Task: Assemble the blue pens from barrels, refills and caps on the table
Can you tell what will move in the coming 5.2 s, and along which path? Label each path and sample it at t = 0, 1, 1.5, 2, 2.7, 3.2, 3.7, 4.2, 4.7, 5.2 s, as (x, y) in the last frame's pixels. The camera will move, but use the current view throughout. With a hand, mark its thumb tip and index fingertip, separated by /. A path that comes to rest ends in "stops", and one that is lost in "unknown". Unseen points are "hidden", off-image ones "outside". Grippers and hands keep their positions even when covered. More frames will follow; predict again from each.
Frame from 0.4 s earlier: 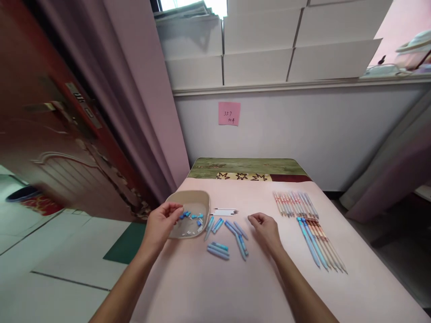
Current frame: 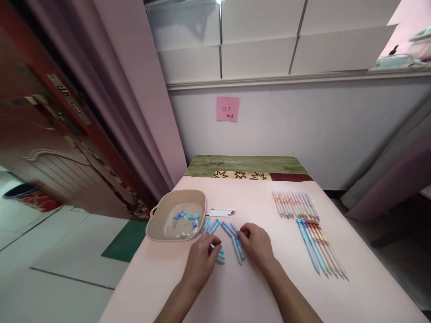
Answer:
pale blue tapered pen barrel: (234, 229) (234, 229) (237, 228) (237, 227) (244, 219) (225, 229) (209, 236) (207, 240) (204, 236) (210, 231)
pale blue tapered pen barrel: (220, 261) (220, 266) (219, 268) (214, 267) stops
left hand: (216, 241)/(218, 242) (223, 233)/(224, 223) (210, 244)/(214, 226) (211, 237)/(218, 226) (232, 234)/(237, 231) (229, 230)/(230, 229) (209, 231)/(211, 226) (208, 238)/(210, 231) (209, 239)/(210, 232) (215, 236)/(213, 232)
right hand: (242, 231)/(242, 234) (242, 233)/(241, 234) (244, 232)/(242, 232) (244, 231)/(243, 233) (245, 224)/(244, 224) (227, 241)/(231, 240) (229, 209)/(228, 212) (230, 211)/(228, 212) (230, 214)/(228, 213) (236, 205)/(233, 206)

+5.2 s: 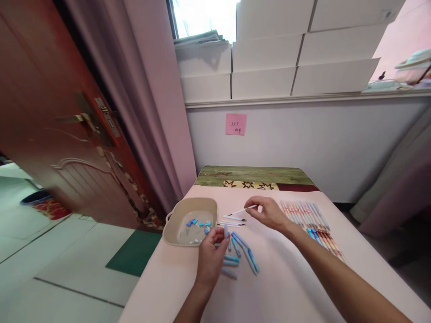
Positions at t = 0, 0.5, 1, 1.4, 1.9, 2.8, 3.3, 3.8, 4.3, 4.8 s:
pale blue tapered pen barrel: (226, 233) (232, 235) (242, 240) (239, 228) (263, 213) (257, 218) stops
white pen refill: (240, 211) (249, 219) (246, 231) (232, 219) (262, 205) (256, 212) stops
left hand: (232, 237)/(230, 234) (236, 241)/(237, 238) (247, 246)/(246, 244) (244, 226)/(240, 228) (187, 213)/(188, 213) (183, 229)/(186, 228) (184, 229)/(187, 231) (186, 226)/(187, 226) (184, 231)/(187, 231) (222, 240)/(228, 240)
right hand: (249, 210)/(246, 210) (262, 219)/(254, 222) (250, 231)/(243, 227) (240, 237)/(242, 232) (263, 219)/(262, 215) (257, 224)/(256, 222) stops

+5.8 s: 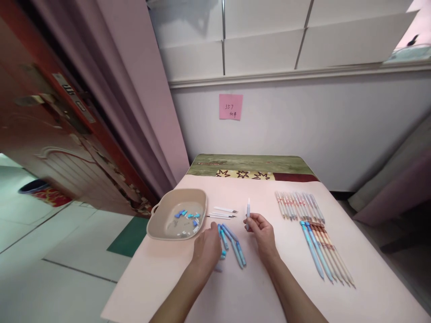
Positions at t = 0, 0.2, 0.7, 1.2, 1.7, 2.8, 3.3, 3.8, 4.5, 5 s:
pale blue tapered pen barrel: (248, 214) (248, 213) (246, 219) (239, 214) (248, 219) (245, 221) (246, 217) (246, 219) (249, 217) (261, 214)
white pen refill: (249, 202) (248, 202) (247, 204) (240, 205) (252, 212) (249, 214) (251, 210) (251, 212) (254, 211) (270, 208)
blue upper pen barrel: (219, 231) (219, 231) (223, 225) (227, 218) (234, 219) (231, 221) (232, 219) (230, 221) (232, 217) (244, 208)
blue and teal upper pen barrel: (224, 240) (224, 240) (227, 236) (221, 241) (215, 246) stops
small white click mechanism piece: hidden hidden hidden hidden hidden hidden hidden hidden (216, 225) (235, 208)
left hand: (216, 238)/(217, 234) (218, 234)/(218, 233) (220, 230)/(219, 232) (228, 219)/(226, 224) (202, 212)/(204, 213) (169, 224)/(174, 223) (172, 223)/(175, 224) (183, 226)/(186, 226) (216, 221)/(215, 224) (234, 209)/(232, 207)
right hand: (248, 218)/(248, 217) (248, 218)/(247, 217) (247, 221)/(244, 218) (228, 213)/(227, 214) (233, 215)/(232, 214) (230, 218)/(228, 215) (232, 214)/(229, 212) (231, 216)/(230, 214) (235, 213)/(236, 210) (248, 205)/(249, 204)

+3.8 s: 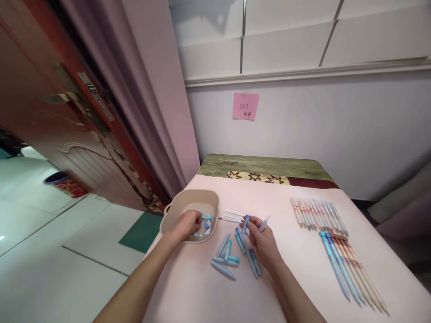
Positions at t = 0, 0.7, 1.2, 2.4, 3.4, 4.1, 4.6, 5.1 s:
pale blue tapered pen barrel: (263, 225) (266, 224) (281, 222) (272, 225) (271, 224) (238, 210) (209, 203) (244, 209)
white pen refill: (268, 218) (272, 217) (290, 215) (280, 218) (277, 216) (238, 202) (205, 195) (245, 201)
blue upper pen barrel: (245, 225) (248, 221) (261, 213) (250, 215) (247, 214) (197, 213) (192, 208) (229, 203)
small white click mechanism piece: hidden (233, 230) (253, 214) (244, 212) hidden hidden hidden hidden
left hand: (195, 227)/(198, 227) (233, 226)/(231, 229) (253, 215)/(250, 212) (245, 211)/(247, 208) (250, 209)/(242, 203) (197, 212)/(191, 206) (190, 204)/(187, 200) unknown
right hand: (248, 221)/(245, 219) (252, 218)/(252, 215) (267, 211)/(266, 210) (257, 217)/(254, 216) (256, 217)/(250, 220) (224, 211)/(221, 216) (196, 205)/(196, 212) (230, 207)/(231, 211)

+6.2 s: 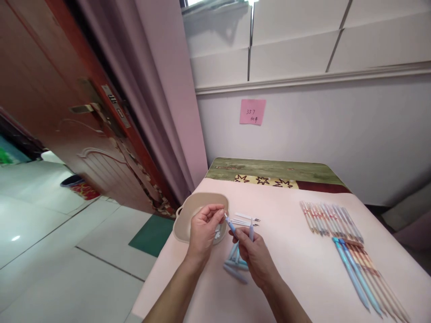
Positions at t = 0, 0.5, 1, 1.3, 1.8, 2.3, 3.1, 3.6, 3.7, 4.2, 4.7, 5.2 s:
pale blue tapered pen barrel: (251, 233) (259, 237) (260, 245) (259, 236) (249, 232) (260, 225) stops
white pen refill: (252, 223) (260, 227) (253, 229) (254, 221) (250, 225) (262, 219) (260, 221) (261, 220) (261, 220) hidden hidden hidden
blue upper pen barrel: (231, 225) (240, 228) (233, 233) (230, 235) (234, 224) (246, 216) (244, 219) stops
small pale pen end cap: (225, 214) (237, 218) (229, 223) (225, 225) (232, 218) (245, 209) (242, 211) stops
left hand: (225, 210)/(223, 207) (238, 224)/(235, 213) (238, 232)/(234, 225) (232, 234)/(232, 230) (232, 225)/(229, 219) (207, 225)/(210, 224) (203, 235)/(207, 236) unknown
right hand: (237, 228)/(232, 234) (246, 232)/(238, 238) (262, 234)/(254, 238) (262, 235)/(256, 232) (236, 231)/(234, 231) (249, 223)/(244, 221) (246, 225)/(243, 226) stops

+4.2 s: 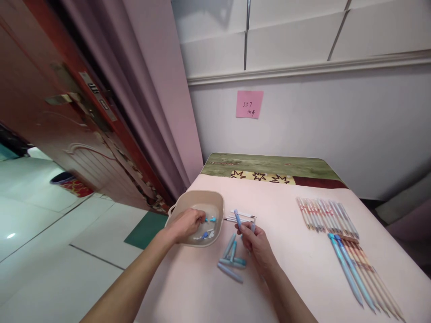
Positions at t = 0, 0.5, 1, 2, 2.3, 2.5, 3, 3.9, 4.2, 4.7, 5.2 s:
pale blue tapered pen barrel: (253, 228) (252, 227) (253, 227) (257, 230) (251, 231) (249, 236) (276, 244) (263, 260) (256, 262) (255, 259) (258, 258)
white pen refill: hidden hidden hidden hidden hidden (247, 221) (255, 238) hidden hidden hidden hidden
blue upper pen barrel: (238, 219) (237, 220) (237, 219) (242, 223) (229, 225) (222, 230) (234, 240) (232, 242) (229, 244) (231, 240) (234, 240)
small pale pen end cap: (236, 212) (235, 212) (235, 212) (239, 215) (224, 216) (220, 218) hidden hidden hidden hidden hidden
right hand: (241, 226)/(237, 228) (241, 227)/(237, 229) (241, 225)/(236, 228) (244, 229)/(241, 234) (241, 231)/(237, 231) (248, 230)/(243, 233) (266, 244)/(261, 238) (255, 259)/(257, 254) (256, 264)/(255, 260) (261, 265)/(262, 268) (264, 267)/(265, 266)

